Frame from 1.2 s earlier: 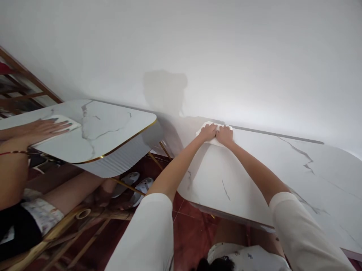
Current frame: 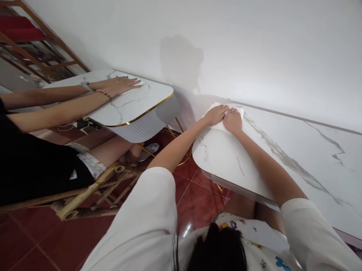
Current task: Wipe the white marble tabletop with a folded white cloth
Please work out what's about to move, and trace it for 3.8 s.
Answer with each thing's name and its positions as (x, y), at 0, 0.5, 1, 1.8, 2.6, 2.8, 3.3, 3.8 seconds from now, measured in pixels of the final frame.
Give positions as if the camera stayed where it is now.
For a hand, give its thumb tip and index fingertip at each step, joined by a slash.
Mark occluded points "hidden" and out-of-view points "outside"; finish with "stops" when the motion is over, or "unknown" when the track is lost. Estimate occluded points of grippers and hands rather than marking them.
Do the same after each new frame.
folded white cloth: (225, 118) (216, 132) (209, 145) (229, 147) (235, 116) (237, 113) (246, 111) (246, 117)
left hand: (225, 114)/(230, 108) (214, 128)/(221, 121) (208, 139)/(216, 129) (230, 143)/(232, 132) (236, 112)/(239, 108) (238, 109)/(240, 105) (247, 107)/(252, 104) (246, 113)/(252, 109)
right hand: (227, 115)/(229, 109) (216, 130)/(219, 121) (208, 141)/(212, 129) (235, 145)/(233, 133) (240, 114)/(238, 108) (241, 110)/(238, 104) (250, 108)/(251, 103) (249, 114)/(251, 108)

